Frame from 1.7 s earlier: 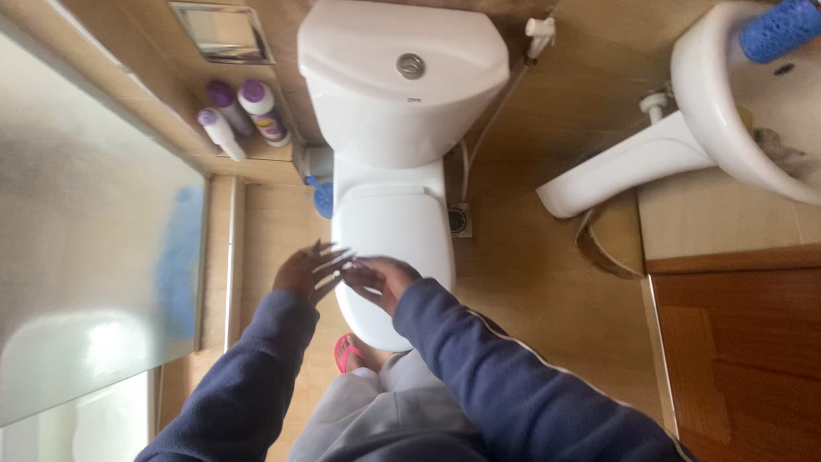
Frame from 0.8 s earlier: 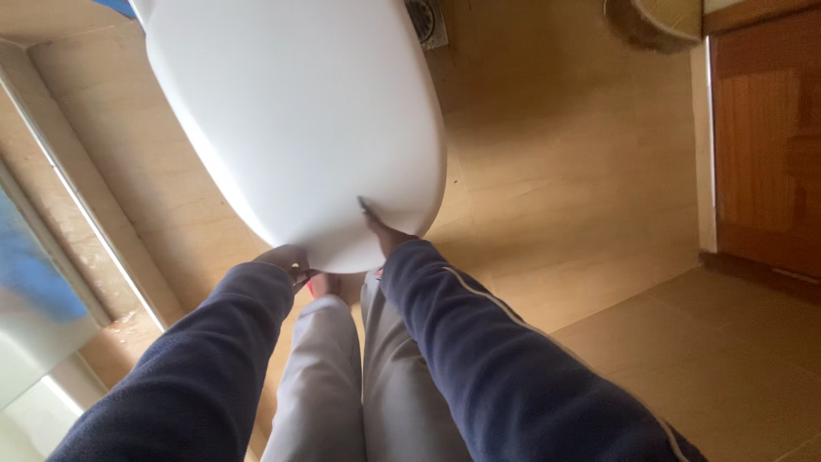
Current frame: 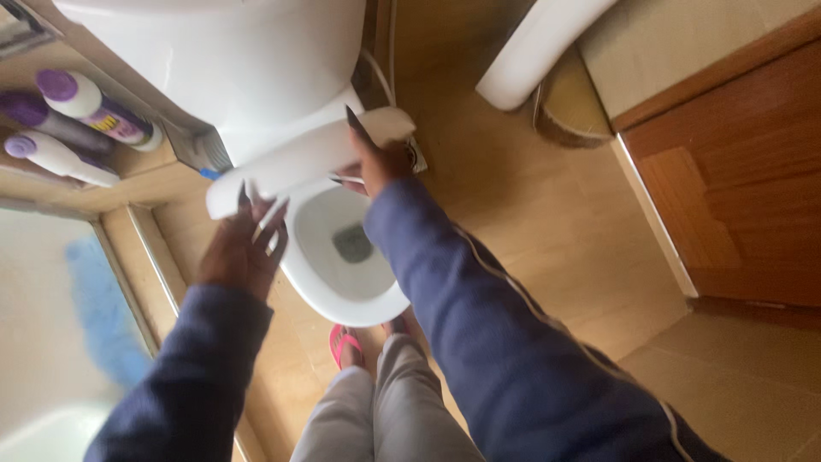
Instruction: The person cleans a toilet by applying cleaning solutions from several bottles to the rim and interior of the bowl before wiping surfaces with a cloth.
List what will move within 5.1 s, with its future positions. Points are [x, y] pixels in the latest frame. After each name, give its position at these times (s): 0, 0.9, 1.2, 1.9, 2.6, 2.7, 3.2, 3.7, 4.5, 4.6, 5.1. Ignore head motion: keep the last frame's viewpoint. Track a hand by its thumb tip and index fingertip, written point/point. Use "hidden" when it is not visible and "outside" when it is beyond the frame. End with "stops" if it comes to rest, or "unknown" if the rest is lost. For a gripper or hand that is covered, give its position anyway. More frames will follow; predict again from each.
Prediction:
white toilet lid with seat: [308, 160] [230, 85] [259, 77] [274, 92] stops
Vim scouring powder bottle with purple flip cap: [103, 113] [103, 113] [103, 113] [103, 113] [89, 104] [90, 106] [100, 169] [276, 240] [386, 288] [383, 280] [370, 253]
left hand: [243, 209]/[251, 189] [125, 104]/[160, 94] [60, 118]/[90, 113] [65, 116]/[51, 102] [106, 106]/[40, 81] [100, 103]/[36, 80] [80, 157]/[5, 146] [256, 218]/[203, 200] [336, 284]/[330, 259] [332, 283]/[337, 255] [310, 257]/[309, 248]
right hand: [353, 127]/[351, 138] outside/[257, 18] [196, 54]/[209, 88] [53, 111]/[45, 60] [106, 136]/[70, 77] [108, 140]/[72, 80] [84, 209]/[88, 129] [249, 279]/[279, 216] [379, 320]/[405, 263] [380, 311]/[405, 257] [378, 294]/[403, 227]

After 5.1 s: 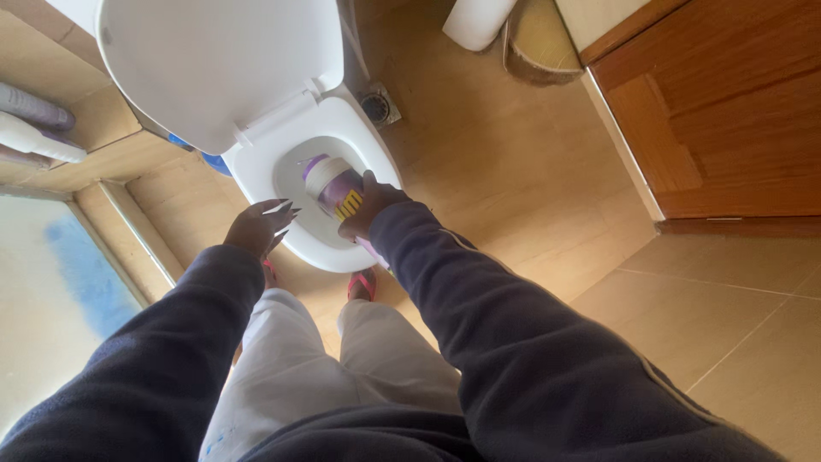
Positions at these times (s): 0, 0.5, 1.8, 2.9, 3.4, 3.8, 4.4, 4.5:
Vim scouring powder bottle with purple flip cap: [345, 201] [348, 212] [380, 188] [379, 213] [371, 188] [346, 177] [362, 212] [366, 206]
right hand: [351, 235]/[373, 171] [359, 246]/[371, 187] [386, 219]/[410, 162] [387, 241]/[401, 191] [378, 213]/[395, 163] [353, 208]/[370, 153] [373, 234]/[385, 180] [378, 239]/[389, 186]

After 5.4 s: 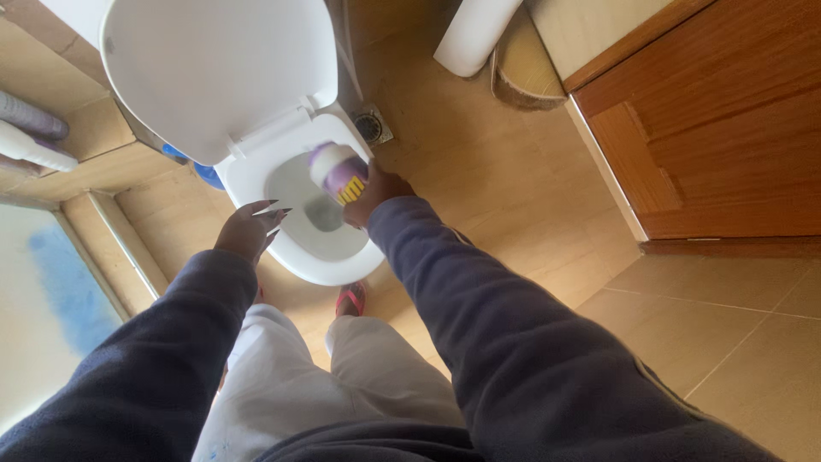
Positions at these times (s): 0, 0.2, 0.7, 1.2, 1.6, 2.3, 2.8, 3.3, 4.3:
Vim scouring powder bottle with purple flip cap: [346, 181] [333, 187] [359, 205] [349, 210] [359, 208] [364, 212] [326, 211] [283, 221] [112, 217]
left hand: [277, 211]/[273, 202] [277, 210]/[274, 200] [277, 201]/[277, 193] [279, 208]/[276, 197] [277, 206]/[276, 195] [271, 194]/[274, 188] [238, 138]/[263, 148] [222, 190]/[220, 158] outside
right hand: [354, 214]/[374, 161] [349, 221]/[362, 168] [344, 227]/[371, 186] [356, 239]/[372, 192] [361, 234]/[382, 193] [354, 228]/[377, 184] [311, 241]/[328, 186] [267, 258]/[274, 197] [47, 255]/[58, 191]

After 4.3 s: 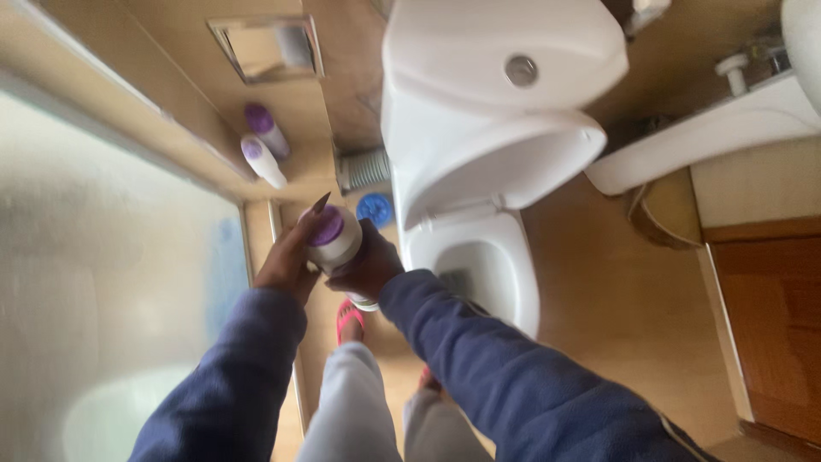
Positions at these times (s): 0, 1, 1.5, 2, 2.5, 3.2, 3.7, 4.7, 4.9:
Vim scouring powder bottle with purple flip cap: [340, 250] [303, 121] [303, 117] [300, 131] stops
white angled-neck Atilla toilet cleaner bottle: [266, 164] [266, 164] [266, 164] [266, 164] [255, 159] [273, 187] [337, 290] [489, 250] [497, 273]
small clear bottle cap: [250, 148] [250, 148] [250, 148] [250, 148] [247, 151] hidden hidden [566, 200] [583, 228]
left hand: [312, 217]/[327, 204] [329, 136]/[291, 106] [324, 135]/[286, 105] [323, 173]/[283, 162] [264, 146]/[237, 160] [269, 176]/[249, 179] [314, 265]/[320, 246] [475, 290]/[459, 252] [496, 310]/[476, 252]
right hand: [327, 282]/[346, 232] [324, 157]/[323, 122] [317, 143]/[318, 123] [320, 142]/[330, 143] [270, 191]/[264, 162] [286, 205]/[282, 169] [327, 294]/[320, 260] [537, 282]/[552, 234] [557, 317]/[569, 264]

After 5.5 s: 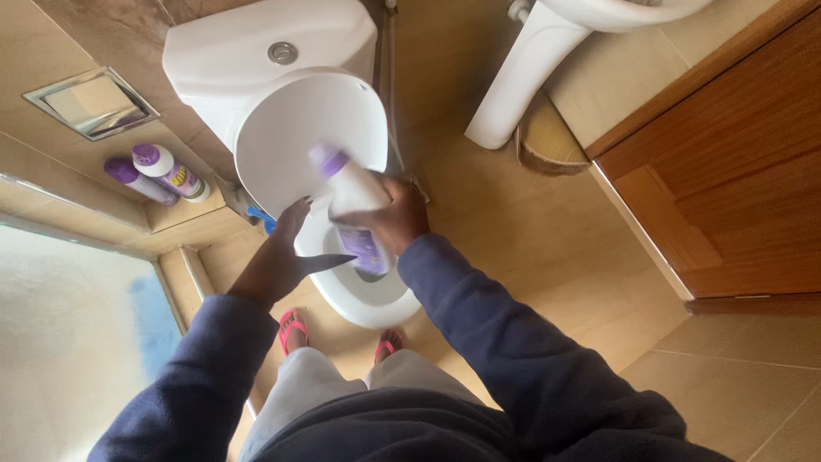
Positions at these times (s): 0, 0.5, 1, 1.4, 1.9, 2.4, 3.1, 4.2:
white angled-neck Atilla toilet cleaner bottle: [358, 216] [364, 235] [370, 236] [377, 241] [375, 240] [350, 250] [333, 263] [318, 265]
small clear bottle cap: [321, 154] [322, 173] hidden hidden hidden [333, 172] hidden [346, 194]
left hand: [344, 263]/[307, 199] [331, 249]/[297, 186] [334, 229]/[334, 212] [344, 262]/[333, 233] [335, 272]/[324, 249] [389, 279]/[338, 201] [351, 291]/[350, 218] [312, 247]/[325, 212]
right hand: [349, 212]/[355, 189] [346, 239]/[356, 195] [366, 262]/[359, 227] [370, 260]/[359, 229] [374, 254]/[357, 224] [331, 225]/[362, 208] [327, 184]/[351, 196] [326, 201]/[351, 190]

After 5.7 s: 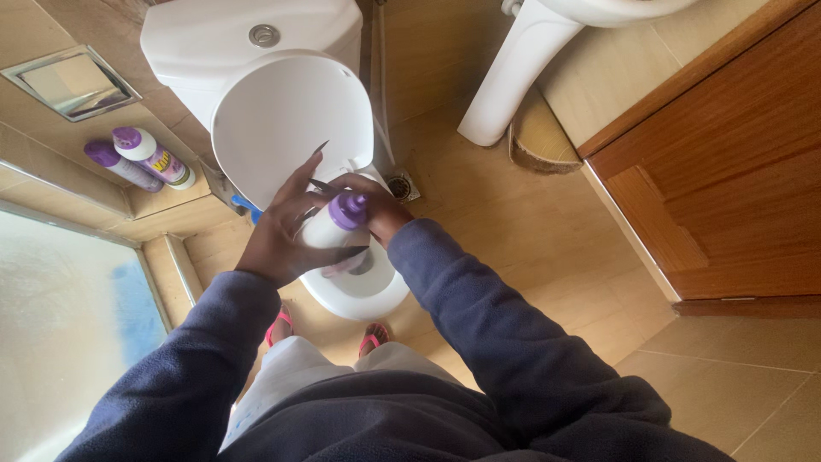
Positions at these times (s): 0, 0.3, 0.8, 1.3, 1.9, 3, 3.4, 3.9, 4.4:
white angled-neck Atilla toilet cleaner bottle: [336, 239] [341, 244] [320, 208] [406, 177] [367, 213] [365, 228] [361, 229] [359, 235] [369, 243]
left hand: [353, 255]/[348, 199] [354, 249]/[346, 197] [313, 179]/[304, 178] [277, 194]/[300, 208] [307, 219]/[316, 215] [300, 241]/[301, 228] stops
right hand: [337, 197]/[327, 197] [349, 188]/[333, 194] [330, 274]/[345, 178] [394, 209]/[393, 184] [379, 238]/[391, 208] [381, 241]/[386, 219] [378, 242]/[382, 221] [378, 245]/[381, 226] [387, 250]/[388, 233]

